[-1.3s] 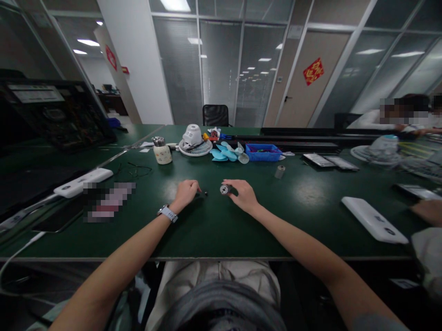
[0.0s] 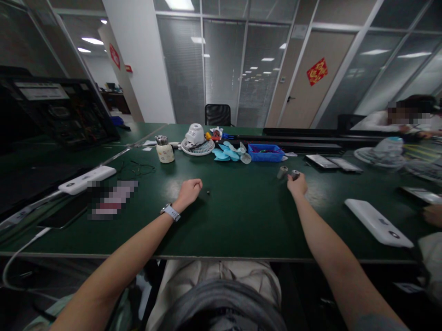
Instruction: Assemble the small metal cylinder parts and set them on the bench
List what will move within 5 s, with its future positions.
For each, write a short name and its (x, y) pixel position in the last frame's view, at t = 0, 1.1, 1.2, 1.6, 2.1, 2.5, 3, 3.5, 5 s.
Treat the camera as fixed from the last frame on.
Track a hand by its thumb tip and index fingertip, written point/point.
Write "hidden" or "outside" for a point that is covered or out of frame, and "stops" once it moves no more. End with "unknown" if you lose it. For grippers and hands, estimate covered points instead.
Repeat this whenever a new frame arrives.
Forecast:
small silver metal cylinder: (282, 172) (282, 172) (282, 172) (282, 172) (282, 172) (283, 171) (233, 183) (218, 191) (231, 185)
tiny dark metal insert: (209, 192) (283, 159) (302, 164) (296, 169) hidden hidden hidden hidden hidden
left hand: (198, 187)/(200, 191) (198, 187)/(201, 192) (199, 187)/(201, 193) (198, 187)/(201, 193) (198, 187)/(202, 192) (198, 187)/(201, 193) (210, 183)/(210, 175) (216, 184)/(210, 176) (206, 183)/(204, 178)
right hand: (289, 177)/(296, 174) (286, 160)/(285, 160) (303, 162)/(304, 162) (298, 168)/(298, 168) (296, 168)/(298, 167) (278, 169)/(286, 169) (229, 184)/(234, 181) (214, 197)/(218, 191) (233, 179)/(228, 181)

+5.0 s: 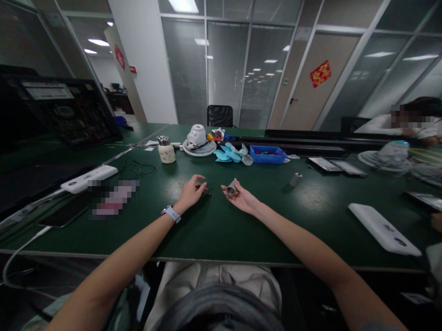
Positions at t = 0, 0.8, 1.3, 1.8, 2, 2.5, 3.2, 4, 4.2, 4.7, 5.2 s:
small silver metal cylinder: (232, 188) (232, 185) (239, 184) (240, 191) (238, 192) (237, 191) (276, 175) (282, 172) stops
tiny dark metal insert: (209, 193) (209, 193) (209, 193) (209, 193) (209, 193) (209, 193) (209, 193) (207, 194) (225, 180) (278, 165) hidden
right hand: (234, 181)/(229, 183) (228, 191)/(230, 182) (242, 179)/(234, 181) (236, 181)/(229, 183) (235, 181)/(227, 185) (232, 185)/(232, 185) (273, 172)/(277, 170) (206, 197)/(207, 194) (227, 180)/(227, 179) (281, 165)/(281, 167) (275, 169)/(279, 167)

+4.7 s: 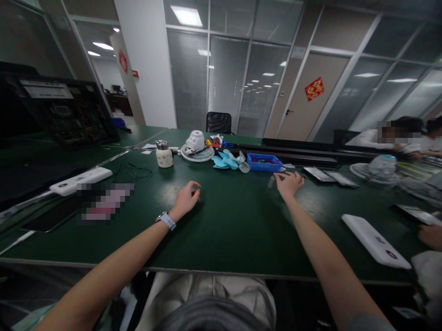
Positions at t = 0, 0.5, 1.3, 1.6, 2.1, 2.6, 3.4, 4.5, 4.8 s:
small silver metal cylinder: hidden hidden (290, 187) (284, 187) (219, 194) (220, 194) (225, 195) stops
left hand: (200, 190)/(200, 187) (200, 190)/(201, 187) (202, 192)/(203, 188) (205, 191)/(205, 187) (217, 194)/(214, 185) (215, 189)/(211, 182) (208, 192)/(206, 186) (204, 190)/(206, 186) (205, 190)/(206, 187)
right hand: (277, 173)/(277, 175) (271, 178)/(275, 176) (286, 187)/(295, 180) (276, 188)/(287, 180) (213, 199)/(215, 183) (213, 199)/(218, 182) (220, 201)/(222, 191) (221, 196)/(224, 189) (227, 189)/(222, 187)

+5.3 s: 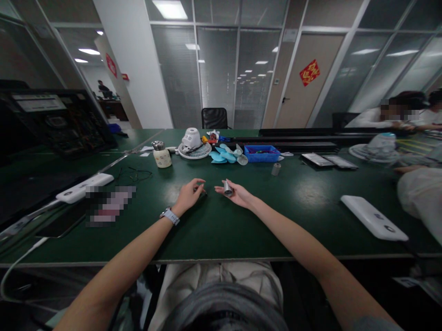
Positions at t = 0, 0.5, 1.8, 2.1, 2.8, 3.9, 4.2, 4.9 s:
small silver metal cylinder: (227, 188) (233, 186) (223, 184) (224, 183) (219, 190) (265, 168) (294, 173) (289, 174)
right hand: (226, 181)/(223, 180) (232, 177)/(229, 183) (226, 180)/(220, 183) (226, 181)/(222, 182) (216, 197)/(220, 189) (259, 170)/(266, 167) (287, 174)/(296, 171) (202, 198)/(203, 193)

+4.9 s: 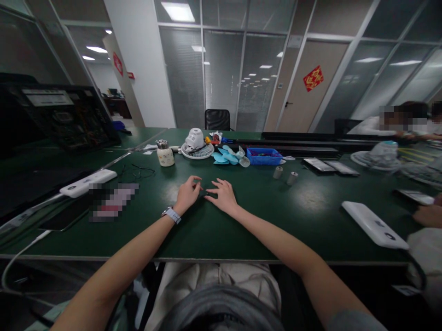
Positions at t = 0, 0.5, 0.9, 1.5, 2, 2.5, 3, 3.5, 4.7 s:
small silver metal cylinder: (278, 172) (278, 172) (278, 172) (278, 172) (280, 172) (216, 191) (214, 194) (225, 189) (224, 190)
tiny dark metal insert: (204, 192) (280, 167) (292, 171) hidden hidden hidden hidden hidden hidden
left hand: (200, 183)/(201, 179) (202, 184)/(203, 180) (202, 185)/(203, 181) (202, 185)/(203, 181) (202, 185)/(203, 181) (211, 184)/(208, 177) (213, 190)/(210, 185) (206, 187)/(201, 183) (209, 195)/(208, 186)
right hand: (204, 198)/(205, 192) (282, 167)/(282, 167) (294, 170)/(294, 170) (293, 170)/(296, 170) (276, 170)/(283, 173) (213, 194)/(220, 193) (209, 200)/(216, 196) (220, 195)/(227, 192) (221, 195)/(227, 193)

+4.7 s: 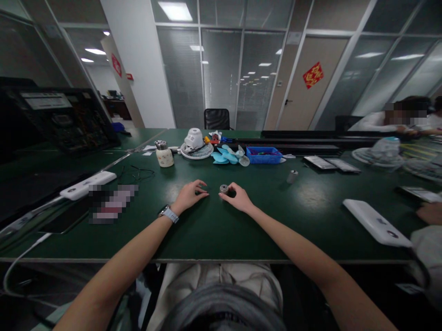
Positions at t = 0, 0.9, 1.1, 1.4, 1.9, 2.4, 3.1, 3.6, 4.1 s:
small silver metal cylinder: (224, 190) (230, 185) (231, 186) (231, 187) (231, 189) (224, 190) (263, 173) (278, 172) (277, 172)
left hand: (209, 195)/(207, 187) (206, 184)/(206, 183) (206, 184)/(206, 183) unknown
right hand: (221, 195)/(227, 193) (232, 182)/(224, 184) (232, 182)/(224, 184) (232, 180)/(224, 184) (232, 180)/(227, 185) (220, 199)/(220, 189) (256, 174)/(260, 170) (274, 173)/(278, 168) (227, 185)/(227, 179)

